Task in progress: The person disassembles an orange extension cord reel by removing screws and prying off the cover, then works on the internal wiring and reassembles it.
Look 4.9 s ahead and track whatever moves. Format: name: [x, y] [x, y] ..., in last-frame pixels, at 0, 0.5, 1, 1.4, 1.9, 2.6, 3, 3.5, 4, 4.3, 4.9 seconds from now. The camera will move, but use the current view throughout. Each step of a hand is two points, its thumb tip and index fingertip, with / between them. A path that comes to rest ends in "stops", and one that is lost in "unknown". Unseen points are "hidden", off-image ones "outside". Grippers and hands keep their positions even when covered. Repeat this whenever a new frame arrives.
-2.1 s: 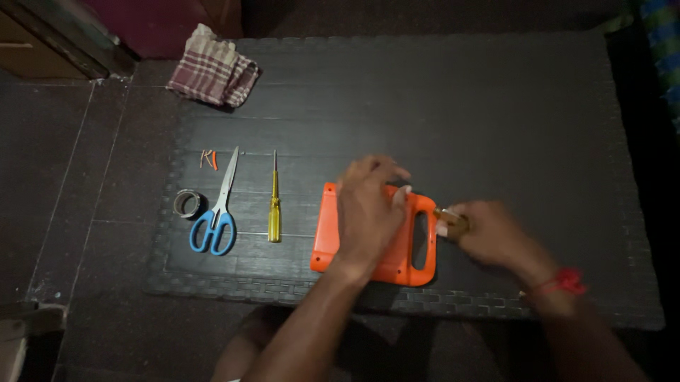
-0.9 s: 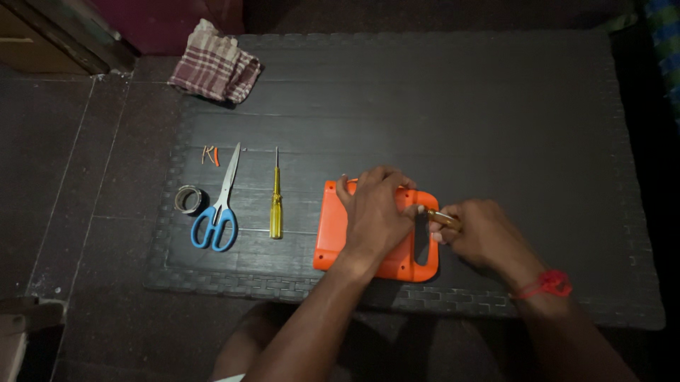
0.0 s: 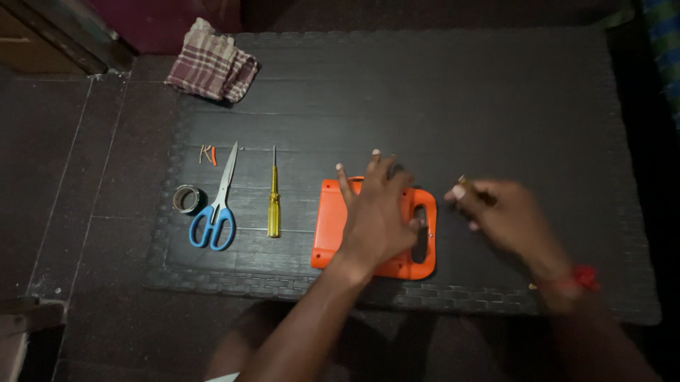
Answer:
orange extension cord reel: [372, 229] [372, 228] [372, 229] [373, 229] [372, 229] [372, 228] [362, 222] [361, 220] [355, 213] stops
yellow tester screwdriver with metal cap: [472, 192] [465, 188] [454, 196] [452, 195] [452, 198] [443, 210] [426, 211] [411, 201] [410, 197] [424, 192] [427, 189]
left hand: [419, 222]/[410, 181] [422, 236]/[417, 185] [424, 236]/[416, 185] [424, 236]/[417, 188] [425, 237]/[416, 186] [421, 228]/[417, 189] [410, 204]/[399, 180] [410, 205]/[402, 178] [401, 196]/[403, 189] [394, 199]/[398, 195] [399, 199]/[397, 191]
right hand: [456, 194]/[451, 203] [448, 190]/[443, 166] [442, 197]/[435, 175] [440, 196]/[435, 178] [437, 200]/[435, 188] [430, 204]/[426, 165] [416, 210]/[420, 185] [407, 205]/[393, 179] [410, 205]/[399, 181] [420, 199]/[418, 173] [411, 190]/[426, 172]

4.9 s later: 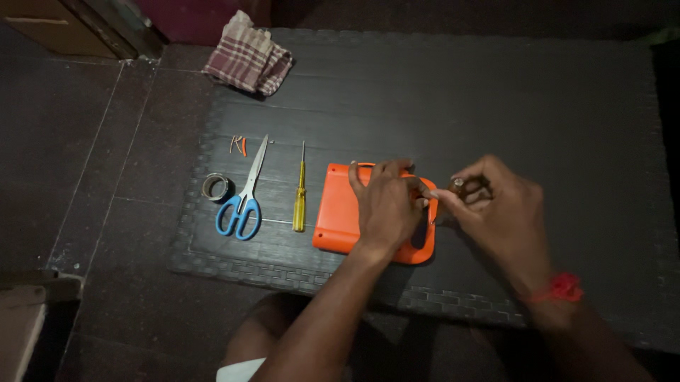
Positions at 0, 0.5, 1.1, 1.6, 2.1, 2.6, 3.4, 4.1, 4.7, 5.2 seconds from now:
orange extension cord reel: [375, 212] [375, 210] [373, 209] [367, 213] [369, 202] stops
yellow tester screwdriver with metal cap: [455, 191] [454, 191] [454, 202] [440, 218] [446, 205] [449, 202] [432, 199] [434, 201] stops
left hand: [423, 199]/[421, 191] [421, 197]/[423, 191] [391, 181]/[413, 163] [386, 171]/[405, 153] [399, 199]/[388, 161] [400, 196]/[387, 161] stops
right hand: [439, 190]/[455, 174] [438, 200]/[442, 172] [442, 203]/[444, 177] [439, 218]/[428, 193] [444, 209]/[440, 189] [441, 206]/[440, 186] [433, 205]/[417, 174] [431, 209]/[420, 178] stops

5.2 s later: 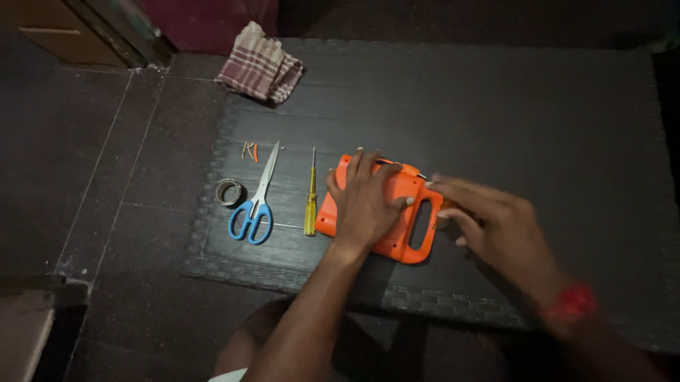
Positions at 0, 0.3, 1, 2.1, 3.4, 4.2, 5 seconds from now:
orange extension cord reel: [378, 209] [377, 211] [379, 208] [378, 208] [439, 239] [439, 232] [439, 232]
yellow tester screwdriver with metal cap: [446, 210] [457, 208] [453, 209] [451, 200] [495, 195] [565, 164] [359, 183]
left hand: [412, 203]/[395, 167] [409, 203]/[394, 169] [412, 201]/[397, 166] [412, 201]/[396, 167] [401, 193]/[390, 186] [387, 176]/[382, 179] [258, 170]/[255, 156]
right hand: [443, 218]/[431, 188] [443, 213]/[451, 195] [446, 217]/[445, 199] [438, 203]/[440, 193] [479, 212]/[490, 195] [563, 133]/[541, 144] [361, 205]/[346, 188]

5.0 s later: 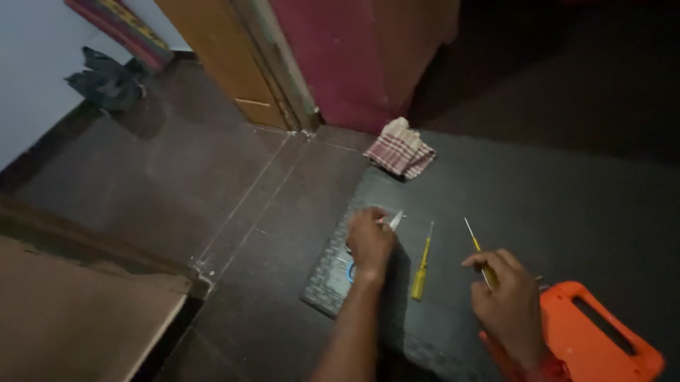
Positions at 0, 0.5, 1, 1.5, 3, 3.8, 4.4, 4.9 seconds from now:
orange extension cord reel: [579, 345] [579, 345] [579, 345] [579, 345] [579, 345] [556, 342] [564, 341] [565, 339]
yellow tester screwdriver with metal cap: [482, 260] [450, 256] [446, 255] [441, 251] [445, 261] [605, 251] [617, 268] [619, 261]
left hand: [383, 225]/[383, 213] [397, 217]/[400, 212] [378, 209]/[373, 198] [378, 218]/[378, 206] [405, 222]/[404, 216] [562, 297]/[537, 274] [580, 333]/[535, 289] [585, 338]/[554, 276]
right hand: [481, 280]/[469, 261] [449, 270]/[439, 263] [446, 270]/[436, 265] [437, 271]/[429, 259] [439, 269]/[436, 252] [583, 248]/[581, 239] [626, 257]/[606, 259] [627, 252]/[608, 252]

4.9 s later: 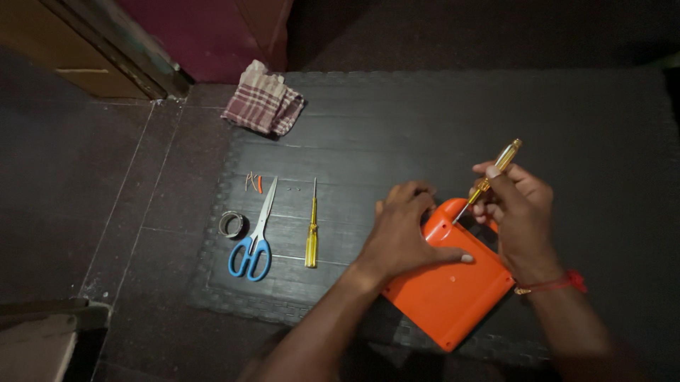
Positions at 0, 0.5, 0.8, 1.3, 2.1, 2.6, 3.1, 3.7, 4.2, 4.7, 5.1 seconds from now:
orange extension cord reel: [448, 276] [442, 275] [441, 277] [437, 279] [423, 292] [431, 291] [418, 278] [411, 276] [416, 272] stops
yellow tester screwdriver with metal cap: [488, 179] [483, 178] [479, 181] [469, 186] [438, 211] [426, 202] [444, 192] [433, 200] [446, 196] [442, 207] [451, 195]
left hand: [468, 266]/[437, 210] [465, 263]/[431, 220] [458, 258]/[430, 225] [454, 257]/[432, 222] [440, 229]/[433, 205] [447, 246]/[430, 213] [459, 254]/[437, 219] [450, 253]/[435, 218] [456, 257]/[431, 215] [457, 255]/[439, 216] [457, 255]/[440, 212]
right hand: [493, 169]/[477, 173] [485, 172]/[468, 171] [474, 183]/[464, 172] [462, 191]/[455, 173] [441, 206]/[420, 172] [440, 200]/[415, 187] [436, 197]/[434, 185] [437, 206]/[417, 166] [428, 200]/[444, 189] [445, 211]/[420, 183] [432, 201]/[437, 173]

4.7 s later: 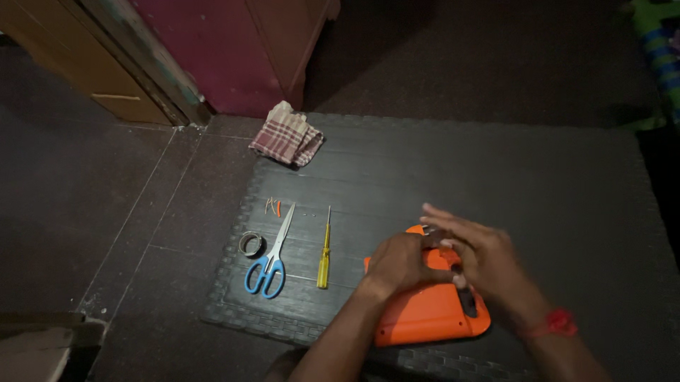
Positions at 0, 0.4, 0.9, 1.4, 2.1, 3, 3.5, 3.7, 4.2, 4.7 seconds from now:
yellow tester screwdriver with metal cap: [446, 240] [455, 229] [445, 229] [446, 234] [449, 232] [451, 231] [441, 230] [443, 228] [454, 227] [446, 229]
right hand: [449, 243]/[428, 218] [439, 233]/[443, 209] [451, 233]/[440, 218] [439, 238]/[437, 203] [430, 234]/[447, 225] [433, 237]/[440, 213] [445, 232]/[428, 210] [443, 234]/[436, 221] [436, 233]/[448, 217] [439, 233]/[437, 218]

